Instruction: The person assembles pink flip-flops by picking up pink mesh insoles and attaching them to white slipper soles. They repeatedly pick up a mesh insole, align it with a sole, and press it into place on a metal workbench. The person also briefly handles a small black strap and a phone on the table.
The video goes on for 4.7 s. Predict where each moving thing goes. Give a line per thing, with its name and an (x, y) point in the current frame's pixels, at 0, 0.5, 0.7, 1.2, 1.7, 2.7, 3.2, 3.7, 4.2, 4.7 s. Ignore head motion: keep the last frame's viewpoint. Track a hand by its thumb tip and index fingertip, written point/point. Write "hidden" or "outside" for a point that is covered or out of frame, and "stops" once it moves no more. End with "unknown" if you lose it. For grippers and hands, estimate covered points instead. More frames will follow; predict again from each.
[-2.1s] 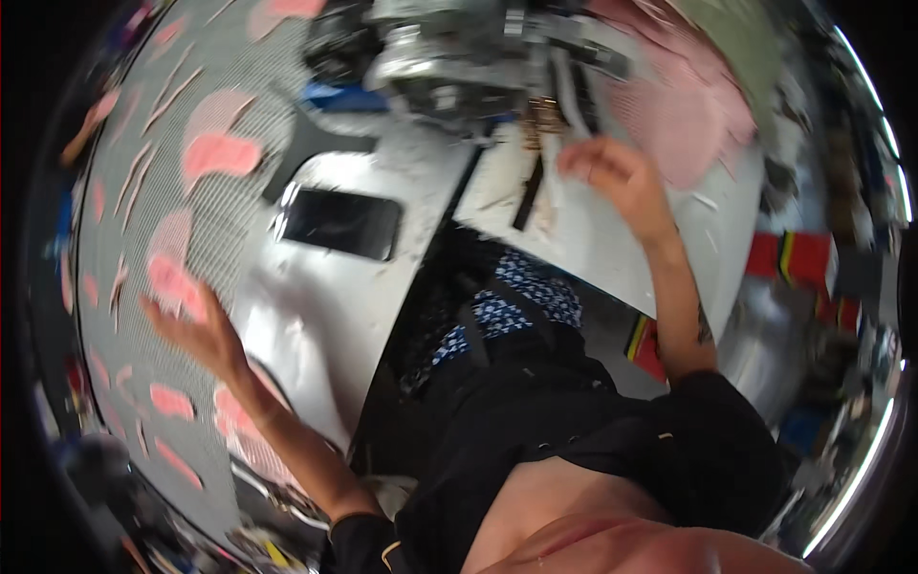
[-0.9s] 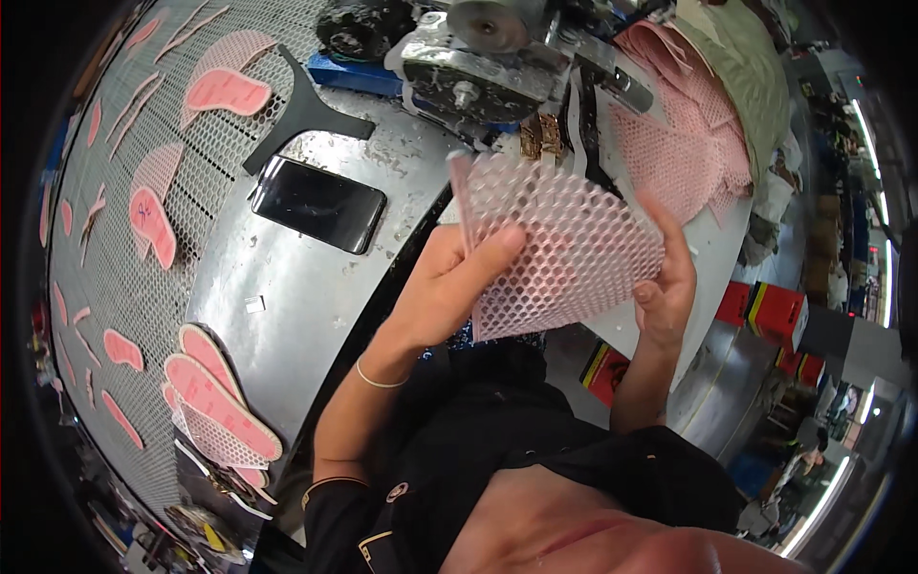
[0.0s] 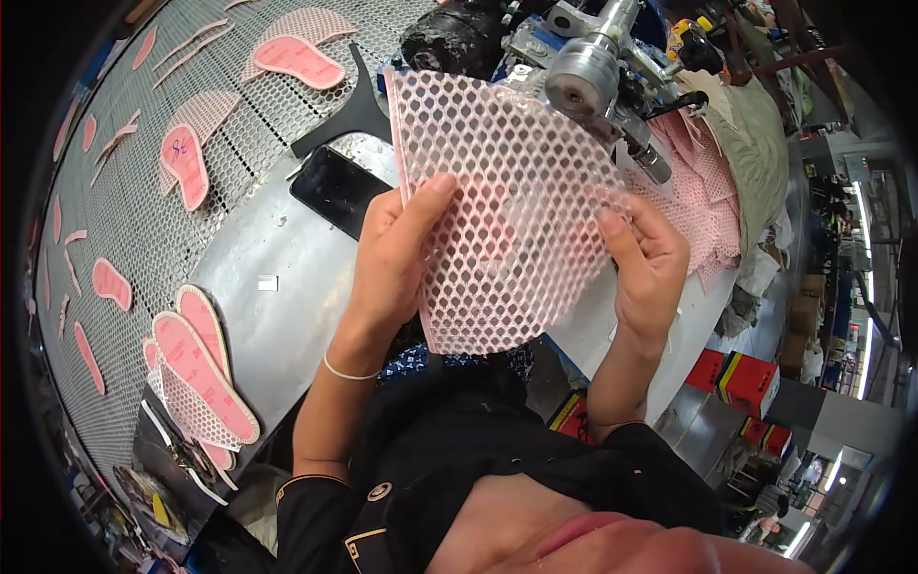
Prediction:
pink mesh shoe upper: (502, 215) (608, 263) (563, 226) (462, 221) (475, 263) (490, 231) (413, 180) (397, 308) (408, 334) (397, 328)
left hand: (445, 177)/(483, 189) (574, 217)/(570, 271) (511, 172)/(549, 212) (457, 273)/(465, 258) (478, 329)/(483, 313) (426, 193)/(443, 223) (398, 256)/(389, 244) (319, 332)/(342, 349) (322, 347)/(365, 337) (319, 337)/(354, 337)
right hand: (609, 216)/(596, 191) (685, 325)/(686, 289) (654, 272)/(649, 241) (586, 200)/(580, 187) (618, 296)/(603, 205) (539, 271)/(543, 234) (451, 287)/(447, 261) (584, 271)/(556, 253) (519, 386)/(499, 299) (464, 356)/(506, 268)

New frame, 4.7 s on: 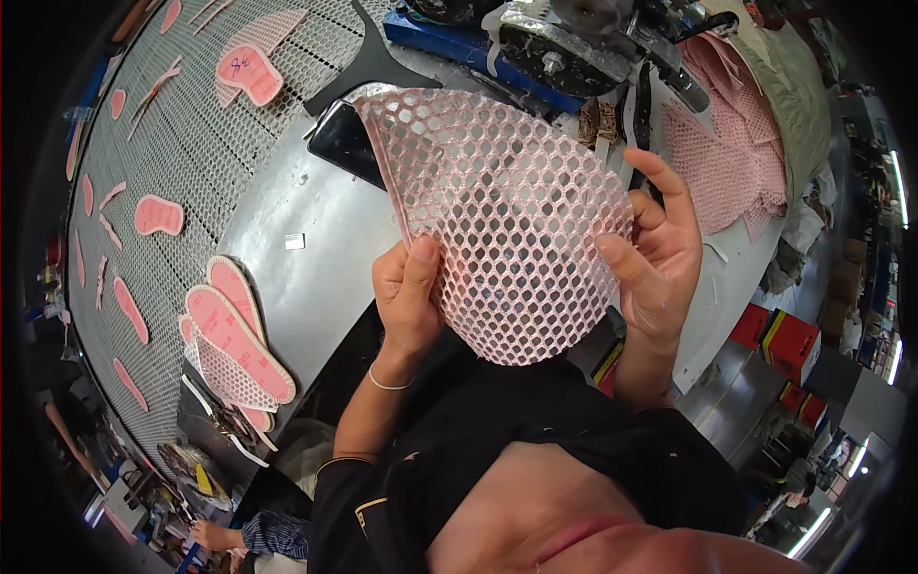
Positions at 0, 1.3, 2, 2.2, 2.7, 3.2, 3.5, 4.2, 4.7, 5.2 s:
pink mesh shoe upper: (509, 222) (493, 235) (508, 226) (527, 213) (589, 188) (624, 193) (632, 178) (477, 150) (510, 178) (454, 161)
left hand: (410, 241)/(449, 243) (392, 188)/(427, 187) (396, 180)/(440, 172) (425, 144)/(463, 149) (532, 107)/(549, 128) (579, 93)/(568, 150) (571, 66)/(561, 134) (405, 176)/(403, 160) (503, 215)/(538, 227) (442, 199)/(527, 191)
right hand: (601, 241)/(633, 152) (584, 238)/(601, 150) (602, 219)/(604, 154) (624, 243)/(581, 199) (666, 252)/(593, 214) (659, 258)/(667, 233) (669, 261)/(678, 238) (569, 138)/(558, 118) (615, 128)/(601, 119) (576, 94)/(580, 62)

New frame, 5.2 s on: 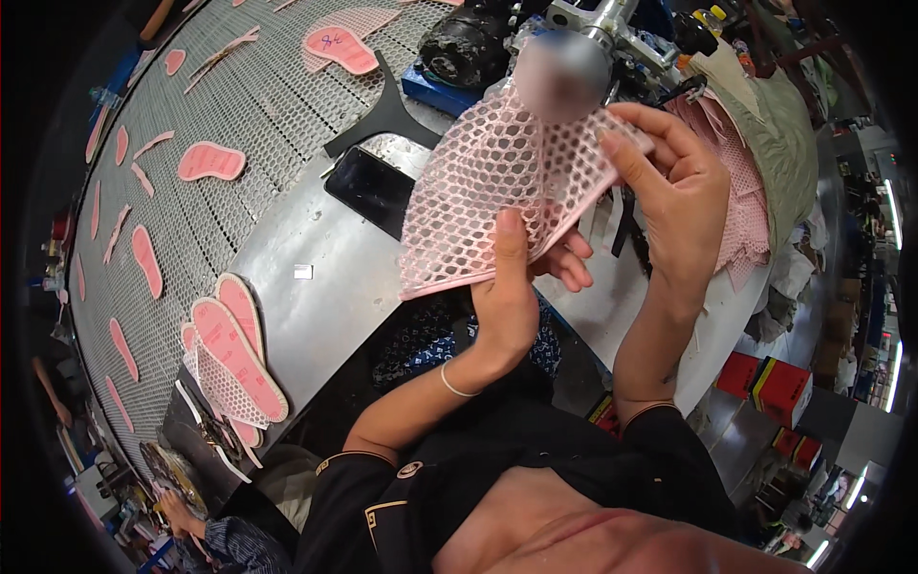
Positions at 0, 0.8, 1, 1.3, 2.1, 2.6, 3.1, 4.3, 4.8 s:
pink mesh shoe upper: (502, 187) (103, 319) (71, 322) (119, 255) (175, 152) (241, 124) stops
pink mesh shoe upper: hidden hidden hidden hidden hidden hidden (693, 218) (585, 251) (579, 247)
pink insole with white edge: (211, 161) (211, 161) (211, 161) (211, 161) (252, 81) (224, 140) (265, 127) stops
left hand: (498, 213)/(564, 217) (108, 338)/(95, 310) (82, 299)/(58, 317) (122, 254)/(117, 239) (198, 146)/(170, 138) (208, 214)/(170, 202) (379, 250)/(349, 210) (563, 210)/(564, 233) (535, 141)/(576, 179)
right hand: (612, 136)/(615, 112) (523, 236)/(512, 225) (478, 248)/(467, 235) (284, 186)/(282, 165) (284, 99)/(295, 56) (239, 161)/(248, 122) (612, 260)/(617, 235) (627, 299)/(637, 260) (622, 308)/(623, 272)

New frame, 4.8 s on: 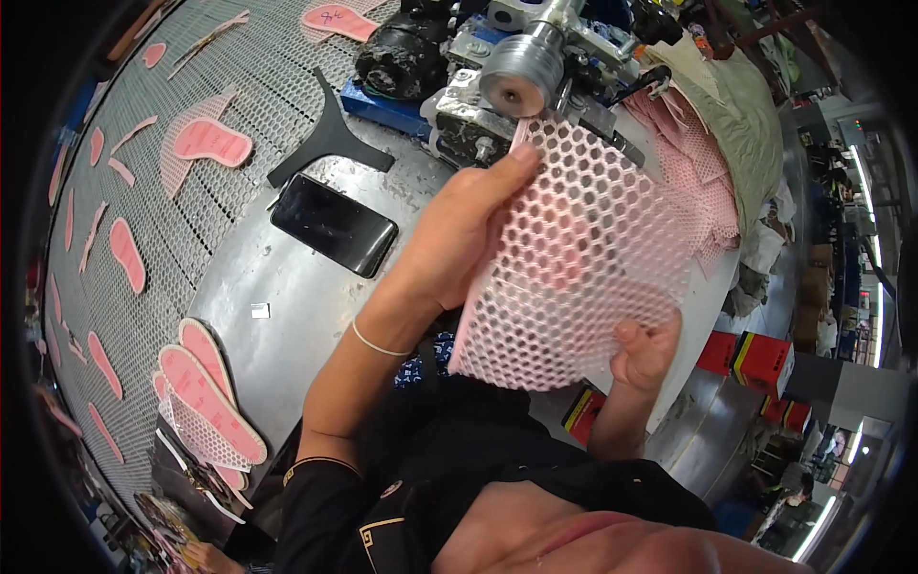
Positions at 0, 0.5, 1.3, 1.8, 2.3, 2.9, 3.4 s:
pink mesh shoe upper: (567, 258) (474, 255) (523, 261) (532, 275) (533, 275) (537, 292) (506, 282)
left hand: (518, 144)/(566, 187) (395, 195)/(439, 214) (434, 173)/(484, 205) (452, 220)/(489, 265) (439, 179)/(486, 236) (441, 235)/(487, 261) (394, 199)/(433, 245)
right hand: (619, 324)/(617, 284) (531, 310)/(512, 283) (589, 305)/(575, 264) (593, 328)/(587, 276) (609, 329)/(606, 273) (607, 343)/(591, 288) (570, 324)/(561, 271)

